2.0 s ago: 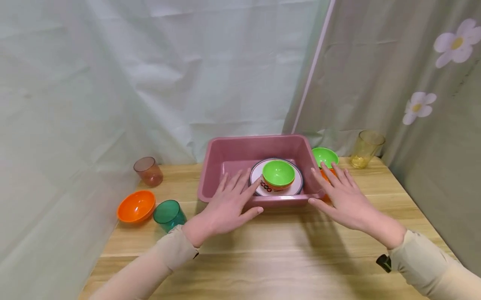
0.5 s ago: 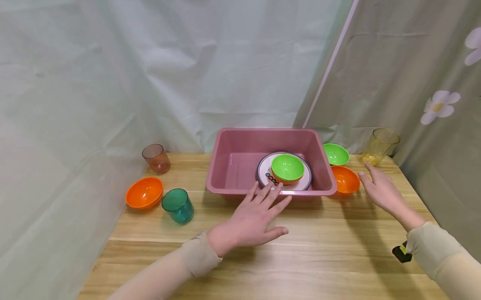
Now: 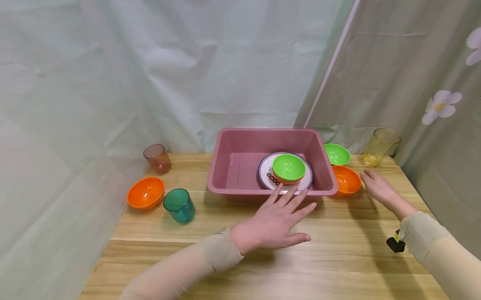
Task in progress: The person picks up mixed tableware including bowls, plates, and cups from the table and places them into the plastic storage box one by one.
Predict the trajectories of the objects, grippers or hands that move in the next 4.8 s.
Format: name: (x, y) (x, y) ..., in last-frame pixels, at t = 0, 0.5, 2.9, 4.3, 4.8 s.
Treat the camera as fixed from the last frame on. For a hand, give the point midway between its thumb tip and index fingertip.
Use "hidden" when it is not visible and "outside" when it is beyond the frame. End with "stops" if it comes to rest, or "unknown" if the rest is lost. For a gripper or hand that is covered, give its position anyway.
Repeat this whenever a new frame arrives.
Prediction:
orange plastic bowl: (347, 180) (347, 180) (357, 182) (358, 168) (328, 171)
left hand: (306, 222) (323, 224) (333, 228) (304, 201) (273, 180)
right hand: (357, 169) (352, 178) (367, 178) (357, 162) (331, 163)

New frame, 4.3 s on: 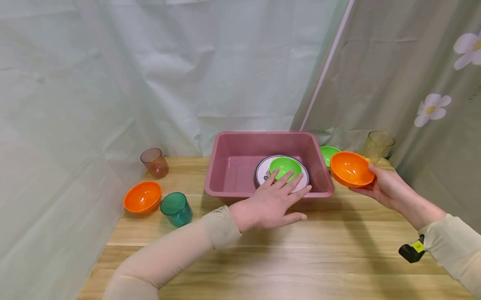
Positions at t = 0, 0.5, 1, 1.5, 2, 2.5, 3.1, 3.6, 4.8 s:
orange plastic bowl: (352, 169) (323, 172) (295, 174) (291, 175) (287, 174) (285, 174) (285, 171) (281, 164) (282, 157)
left hand: (301, 203) (270, 182) (249, 172) (252, 162) (264, 168) (263, 168) (264, 165) (261, 158) (262, 150)
right hand: (353, 163) (327, 165) (299, 166) (294, 167) (290, 166) (288, 166) (291, 165) (300, 166) (291, 195)

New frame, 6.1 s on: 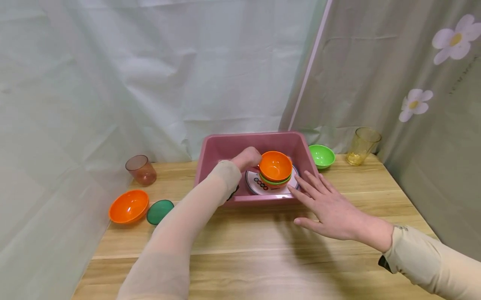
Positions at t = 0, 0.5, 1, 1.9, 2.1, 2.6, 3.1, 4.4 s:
left hand: (253, 160) (251, 165) (253, 154) (252, 183) (250, 195) (251, 205) (264, 210) unknown
right hand: (284, 205) (285, 204) (287, 201) (293, 195) (294, 196) (296, 195) (314, 174) unknown

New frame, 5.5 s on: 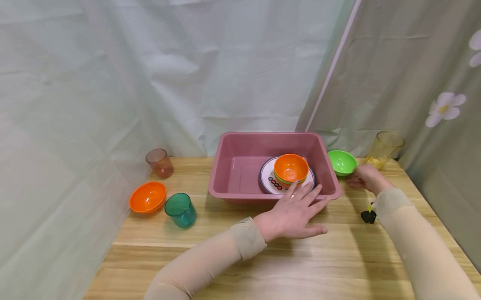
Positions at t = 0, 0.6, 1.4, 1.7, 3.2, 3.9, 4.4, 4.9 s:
green plastic bowl: hidden (357, 179) (361, 185) (363, 187) (357, 165) (313, 168) (296, 169) (294, 171)

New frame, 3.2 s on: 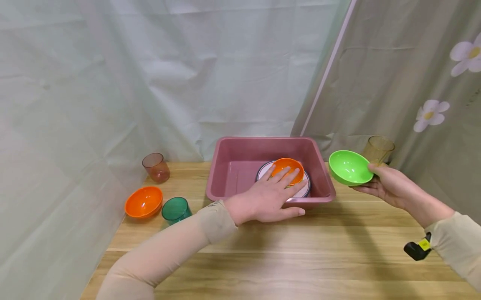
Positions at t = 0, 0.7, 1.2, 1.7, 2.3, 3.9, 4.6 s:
green plastic bowl: (351, 167) (309, 170) (293, 172) (290, 174) (290, 169) (284, 162) hidden
left hand: (298, 196) (267, 165) (269, 166) (270, 169) (268, 164) (263, 158) unknown
right hand: (355, 165) (313, 166) (298, 167) (296, 168) (297, 166) (300, 189) (299, 196)

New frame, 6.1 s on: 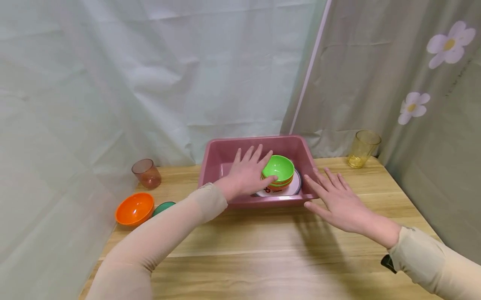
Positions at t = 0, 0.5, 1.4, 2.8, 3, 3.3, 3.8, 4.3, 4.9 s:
right hand: (298, 191) (302, 187) (278, 190) (197, 205) (186, 207) (170, 209) unknown

